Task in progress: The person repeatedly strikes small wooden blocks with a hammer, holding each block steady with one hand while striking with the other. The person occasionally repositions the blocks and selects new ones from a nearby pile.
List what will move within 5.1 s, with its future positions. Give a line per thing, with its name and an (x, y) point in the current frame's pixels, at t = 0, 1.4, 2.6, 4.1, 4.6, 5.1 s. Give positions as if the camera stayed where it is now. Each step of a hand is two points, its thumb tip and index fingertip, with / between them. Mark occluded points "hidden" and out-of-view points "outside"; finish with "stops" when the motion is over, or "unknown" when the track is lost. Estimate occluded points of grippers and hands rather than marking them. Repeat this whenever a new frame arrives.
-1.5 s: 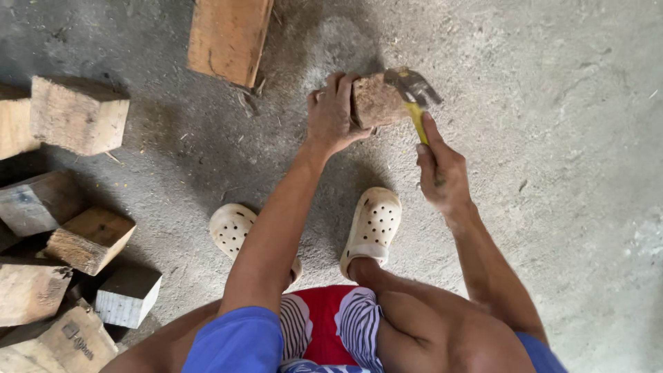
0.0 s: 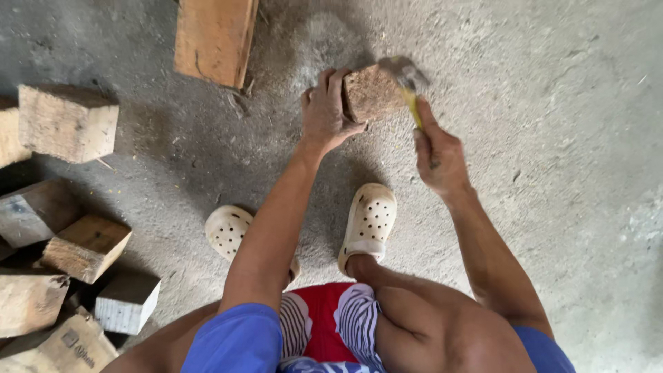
yellow-handled claw hammer: (416, 112) (433, 116) (434, 132) (436, 156) (391, 168) (354, 178)
small brown wooden block: (371, 93) (378, 91) (378, 91) (338, 137) outside outside
left hand: (366, 130)/(347, 70) (368, 132)/(350, 72) (368, 128)/(349, 72) (357, 139)/(340, 79) (42, 301)/(3, 295) (26, 348)/outside
right hand: (424, 130)/(428, 105) (432, 140)/(440, 114) (433, 156)/(442, 130) (417, 195)/(419, 168) unknown

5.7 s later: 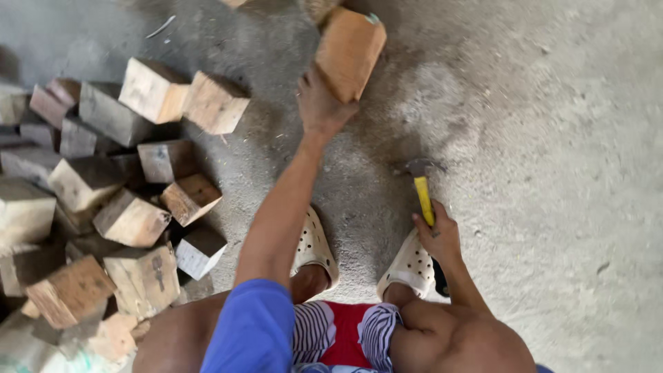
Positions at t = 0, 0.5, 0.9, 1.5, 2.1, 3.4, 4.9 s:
yellow-handled claw hammer: (426, 205) (424, 212) (433, 210) (443, 215) (503, 171) (511, 197) (481, 175)
long orange wooden block with nails: (347, 54) (437, 104) (434, 96) (436, 104) (449, 99) (440, 109) (444, 115)
left hand: (361, 105)/(314, 60) (407, 128)/(397, 93) (409, 138)/(404, 90) (416, 133)/(405, 72) (424, 135)/(414, 87) (420, 141)/(411, 83) (427, 147)/(430, 94)
right hand: (416, 215)/(429, 200) (416, 218)/(428, 202) (424, 218)/(436, 204) (444, 231)/(443, 218) (488, 186)/(488, 188) (479, 209)/(485, 213) (485, 194)/(480, 201)

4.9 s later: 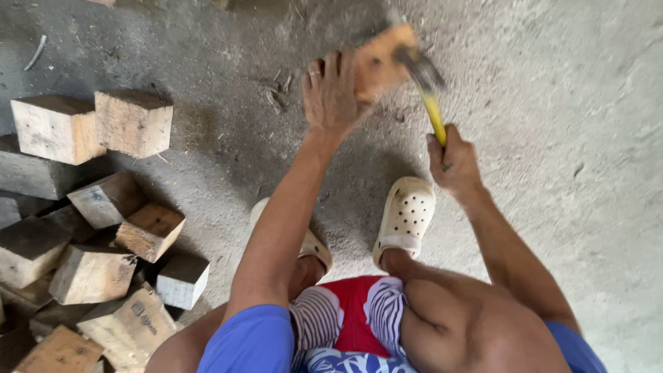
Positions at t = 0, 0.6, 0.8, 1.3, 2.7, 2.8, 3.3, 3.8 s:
yellow-handled claw hammer: (434, 116) (452, 129) (428, 167) (410, 177) (579, 134) outside outside outside
long orange wooden block with nails: (378, 62) (385, 64) (387, 53) (378, 51) (397, 49) (398, 46) (406, 46) (400, 54)
left hand: (372, 103)/(354, 44) (372, 104)/(352, 42) (369, 104)/(350, 37) (348, 52)/(353, 56) (392, 98)/(350, 53) (391, 97)/(353, 56) (394, 98)/(361, 56) (393, 102)/(358, 60)
right hand: (443, 135)/(441, 144) (437, 148)/(433, 158) (421, 186)/(419, 191) (404, 196)/(410, 202) (527, 166)/(510, 155) (593, 170)/(581, 156) (599, 126)/(572, 138) (550, 124)/(549, 138)

